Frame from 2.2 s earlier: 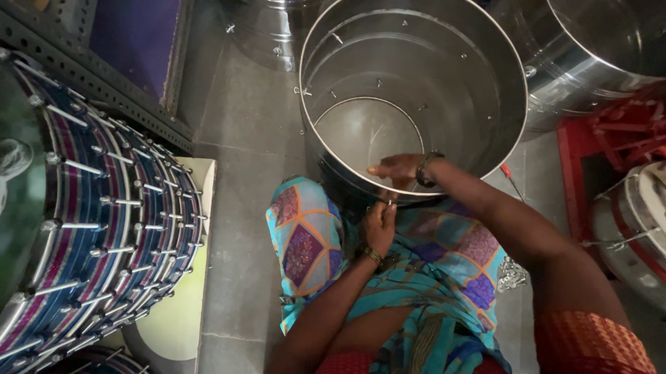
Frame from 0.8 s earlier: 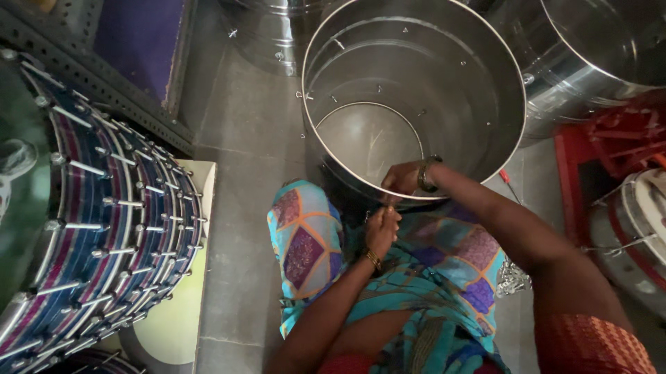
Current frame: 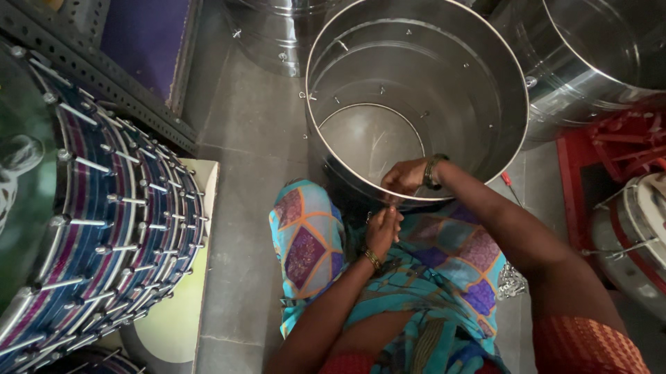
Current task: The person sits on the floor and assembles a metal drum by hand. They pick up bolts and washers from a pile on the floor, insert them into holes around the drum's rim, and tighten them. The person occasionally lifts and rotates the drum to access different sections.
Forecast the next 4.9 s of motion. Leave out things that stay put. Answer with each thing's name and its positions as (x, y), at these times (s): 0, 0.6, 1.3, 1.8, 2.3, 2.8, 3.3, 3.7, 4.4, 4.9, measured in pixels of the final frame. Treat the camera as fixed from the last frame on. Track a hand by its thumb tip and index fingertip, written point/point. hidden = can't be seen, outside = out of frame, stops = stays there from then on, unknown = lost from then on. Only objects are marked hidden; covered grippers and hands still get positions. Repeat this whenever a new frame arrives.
left hand: (391, 207)/(400, 220) (384, 210)/(390, 221) (381, 208)/(390, 221) (383, 208)/(391, 221) (382, 209)/(389, 221) (384, 209)/(391, 222) (380, 216)/(386, 227) (361, 217)/(361, 220) (396, 219)/(395, 222) (395, 214)/(395, 218)
right hand: (390, 202)/(389, 202) (387, 203)/(384, 201) (385, 205)/(384, 205) (385, 203)/(380, 203) (384, 201)/(380, 203) (385, 203)/(382, 204) (382, 208)/(377, 208) (419, 214)/(414, 212) (461, 254)/(456, 251) (462, 260)/(457, 257)

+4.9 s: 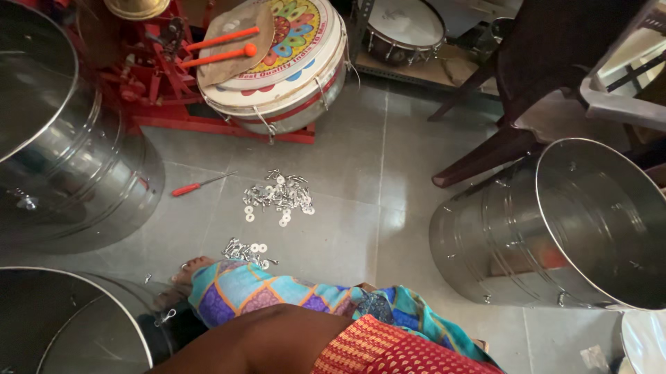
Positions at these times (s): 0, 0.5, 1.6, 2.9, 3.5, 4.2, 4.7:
left hand: (227, 344)/(233, 341) outside outside outside outside outside outside
right hand: (280, 309)/(278, 306) (230, 333)/(232, 326) outside outside outside outside outside

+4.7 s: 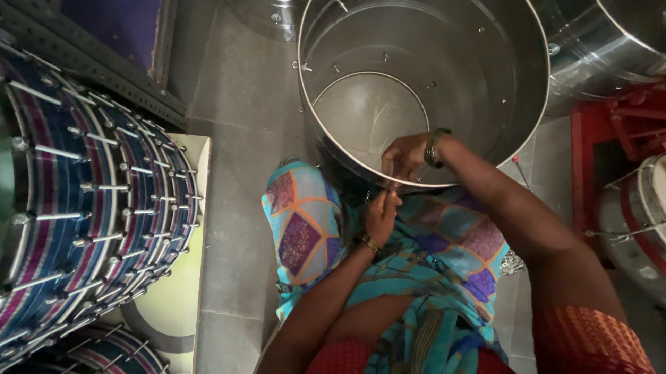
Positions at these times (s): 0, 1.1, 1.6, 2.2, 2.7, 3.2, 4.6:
right hand: (395, 186)/(390, 181) (393, 181)/(394, 183) (394, 186)/(390, 184) (374, 156)/(382, 171) (369, 153)/(382, 173) (376, 180)/(394, 185) (391, 187)/(394, 186)

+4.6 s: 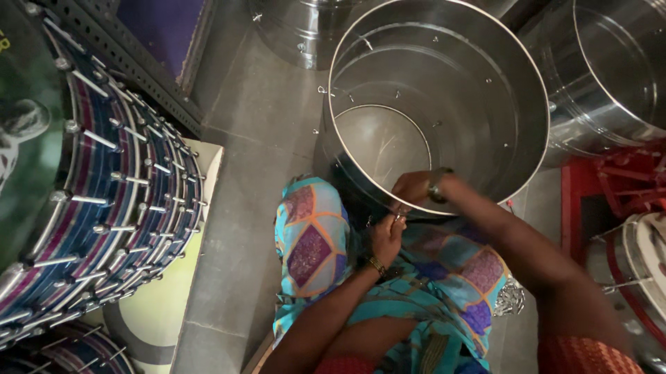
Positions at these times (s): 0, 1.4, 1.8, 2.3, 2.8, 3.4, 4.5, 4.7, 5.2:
right hand: (394, 209)/(397, 209) (382, 180)/(395, 192) (400, 207)/(396, 207) (397, 210)/(397, 206) (401, 213)/(393, 210) (405, 211)/(395, 211) (407, 208)/(400, 206) (403, 208)/(395, 205) (402, 212)/(393, 208)

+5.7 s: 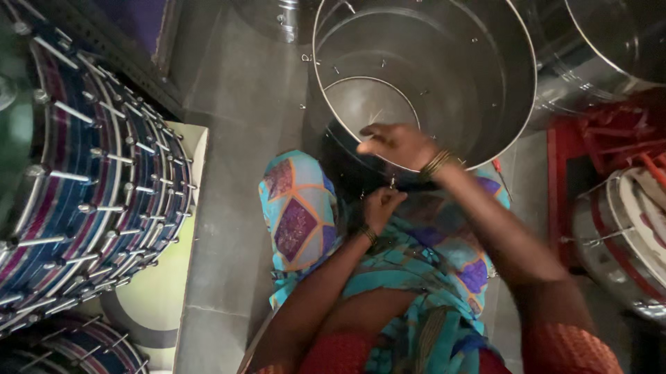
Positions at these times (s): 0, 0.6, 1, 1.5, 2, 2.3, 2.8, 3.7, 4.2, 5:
open steel drum shell: (416, 81) (433, 81) (425, 83) (411, 95) (402, 79) stops
metal eye bolt with nut: (392, 183) (488, 130) stops
left hand: (403, 197)/(395, 195) (407, 198)/(402, 196) (398, 197)/(396, 197) (365, 182)/(363, 186) (354, 176)/(357, 171) (365, 186)/(356, 166) (368, 193)/(346, 170) (348, 200)/(335, 188) (331, 208)/(316, 195) (323, 209)/(311, 198)
right hand: (362, 148)/(365, 133) (375, 168)/(394, 155) (412, 186)/(436, 171) (486, 169)/(486, 178) (520, 247)/(508, 253) (442, 264)/(442, 266) (435, 247)/(432, 251) (445, 241)/(441, 238) (442, 233)/(453, 235) (452, 224)/(453, 222)

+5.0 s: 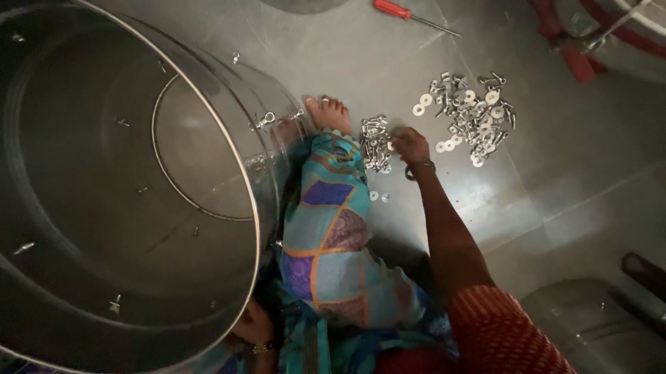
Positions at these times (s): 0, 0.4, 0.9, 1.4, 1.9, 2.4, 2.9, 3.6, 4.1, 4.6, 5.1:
small steel bolt: hidden hidden hidden hidden (380, 194) (275, 327) (260, 321) (261, 300) (255, 308) (258, 309) (256, 316)
round metal washer: hidden hidden hidden hidden (382, 209) (280, 334) (256, 317) (272, 283) (264, 291) (265, 295) (262, 305)
left hand: (245, 294)/(228, 295) (245, 297)/(232, 294) (244, 293)/(236, 292) (252, 285)/(243, 285) (264, 278)/(251, 273) (263, 310)/(258, 303) (273, 331)/(257, 323) (262, 308)/(261, 305) (253, 316)/(253, 308) (252, 318)/(252, 309) (249, 325)/(251, 314)
right hand: (395, 142)/(396, 136) (385, 135)/(388, 126) (388, 136)/(390, 124) (393, 138)/(396, 135) (403, 205)/(376, 182) (279, 326)/(266, 317) (258, 314)/(252, 310) (276, 285)/(267, 274) (269, 295)/(263, 281) (267, 297)/(262, 285) (262, 304)/(260, 297)

